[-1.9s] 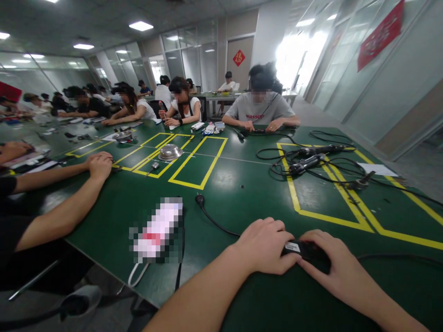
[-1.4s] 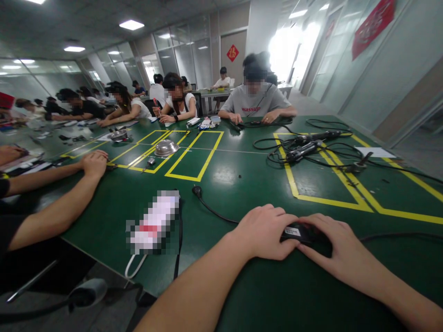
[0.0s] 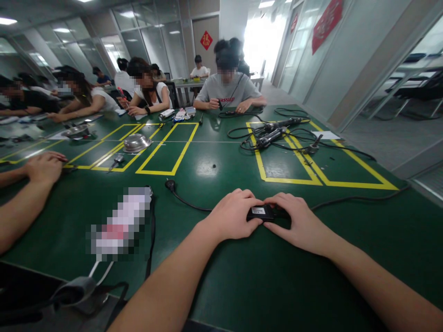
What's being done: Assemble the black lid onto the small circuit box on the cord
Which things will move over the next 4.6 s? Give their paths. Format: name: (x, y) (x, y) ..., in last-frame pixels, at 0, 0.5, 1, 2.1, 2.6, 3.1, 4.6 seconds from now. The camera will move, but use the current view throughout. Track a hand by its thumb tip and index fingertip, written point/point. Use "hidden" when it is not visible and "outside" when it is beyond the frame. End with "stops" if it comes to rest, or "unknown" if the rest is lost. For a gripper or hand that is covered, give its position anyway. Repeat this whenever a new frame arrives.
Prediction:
black lid with white label: (260, 211) (247, 192) (244, 196) (244, 196) (241, 194) (257, 210) (258, 214)
left hand: (262, 222)/(265, 209) (245, 200)/(244, 193) (239, 214)/(236, 215) (235, 209)/(236, 213) (240, 199)/(246, 191) (253, 218)/(258, 205) (258, 225)/(259, 212)
right hand: (265, 221)/(261, 207) (270, 218)/(265, 202) (273, 214)/(271, 216) (275, 214)/(274, 218) (276, 212)/(271, 215) (275, 215)/(265, 203) (265, 222)/(260, 211)

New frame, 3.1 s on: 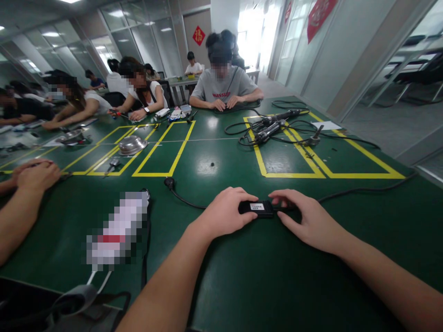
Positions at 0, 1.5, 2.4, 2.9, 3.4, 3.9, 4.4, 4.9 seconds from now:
black lid with white label: (258, 207) (260, 212) (260, 212) (259, 207) (247, 199) stops
left hand: (255, 216)/(259, 202) (260, 223)/(261, 209) (263, 223)/(261, 210) (261, 218)/(257, 207) (239, 203)/(246, 202) (236, 216)/(236, 216) (236, 214)/(235, 216) (233, 214)/(236, 216)
right hand: (278, 212)/(267, 199) (267, 219)/(262, 208) (268, 218)/(263, 207) (269, 218)/(263, 203) (278, 214)/(270, 213) (275, 216)/(269, 217) (276, 215)/(269, 215) (278, 215)/(272, 218)

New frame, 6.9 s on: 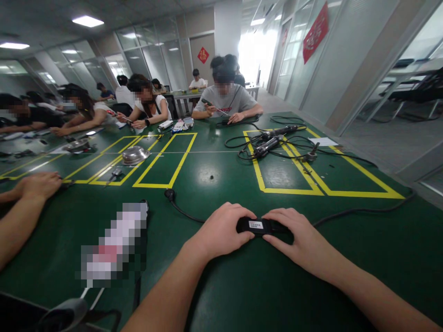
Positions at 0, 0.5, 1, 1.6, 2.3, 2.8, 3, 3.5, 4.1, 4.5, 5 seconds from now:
black lid with white label: (257, 225) (259, 226) (259, 221) (248, 211) (250, 212) (250, 212) (250, 212) (242, 209) (257, 226) stops
left hand: (253, 237)/(257, 222) (261, 237)/(259, 223) (261, 230)/(261, 213) (243, 215)/(251, 211) (240, 231)/(239, 232) (234, 227)/(238, 229) (234, 227)/(237, 229) (233, 214)/(241, 210) (247, 235)/(254, 219) (248, 236)/(253, 222) (248, 236)/(255, 217)
right hand: (266, 234)/(261, 223) (267, 233)/(262, 223) (268, 234)/(264, 212) (269, 232)/(263, 215) (273, 230)/(272, 234) (278, 229)/(273, 232) (277, 229)/(275, 234) (276, 231)/(269, 228) (267, 234)/(261, 222) stops

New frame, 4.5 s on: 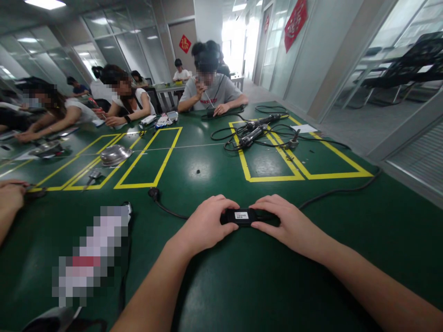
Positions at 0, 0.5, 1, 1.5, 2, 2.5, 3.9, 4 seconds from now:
black lid with white label: (242, 216) (242, 216) (232, 199) (232, 202) (232, 202) (232, 202) (239, 204) (243, 215)
left hand: (234, 227)/(239, 213) (234, 228)/(240, 208) (223, 206)/(224, 201) (224, 218)/(223, 218) (223, 221)/(223, 222) (219, 219)/(223, 222) (233, 213)/(238, 198) (238, 225)/(244, 211)
right hand: (252, 223)/(247, 215) (253, 223)/(247, 214) (257, 220)/(252, 210) (258, 219)/(256, 220) (256, 218)/(256, 223) (260, 217)/(256, 222) (262, 225)/(251, 202) (259, 227)/(248, 203)

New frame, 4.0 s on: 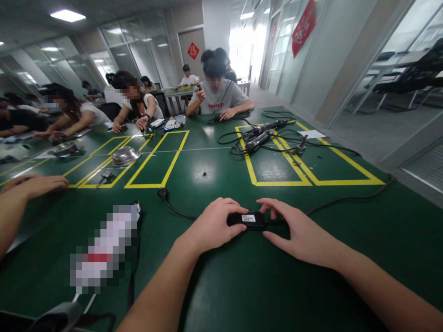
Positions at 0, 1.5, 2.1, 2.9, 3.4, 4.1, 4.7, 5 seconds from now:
black lid with white label: (249, 219) (236, 203) (235, 202) (235, 203) (235, 203) (234, 203) (245, 219) (245, 219)
left hand: (244, 228)/(250, 214) (232, 206)/(237, 202) (230, 203)/(235, 202) (228, 223)/(229, 223) (227, 222)/(229, 224) (229, 207)/(235, 196) (241, 228)/(249, 216) (240, 229)/(249, 217)

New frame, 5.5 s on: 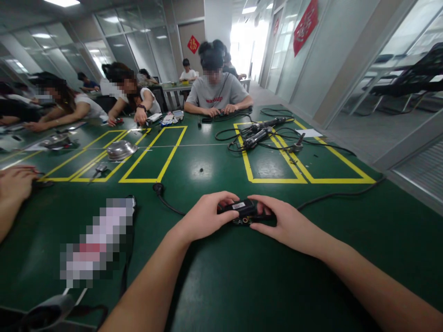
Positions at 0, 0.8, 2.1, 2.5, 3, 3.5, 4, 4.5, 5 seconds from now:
black lid with white label: (240, 207) (232, 201) (231, 201) (240, 209) (242, 215) (243, 211) (235, 202) stops
left hand: (235, 215)/(240, 206) (224, 219)/(224, 220) (223, 204)/(232, 199) (232, 216)/(239, 200) (236, 225)/(242, 211) (237, 216)/(243, 202) (229, 206)/(232, 200) (227, 218)/(226, 220) (225, 215)/(226, 216)
right hand: (251, 224)/(245, 204) (256, 219)/(256, 223) (260, 216)/(257, 220) (264, 221)/(250, 202) (252, 223)/(245, 213) (254, 222)/(247, 205) (255, 221)/(255, 217) (260, 218)/(259, 222) (260, 214)/(258, 218)

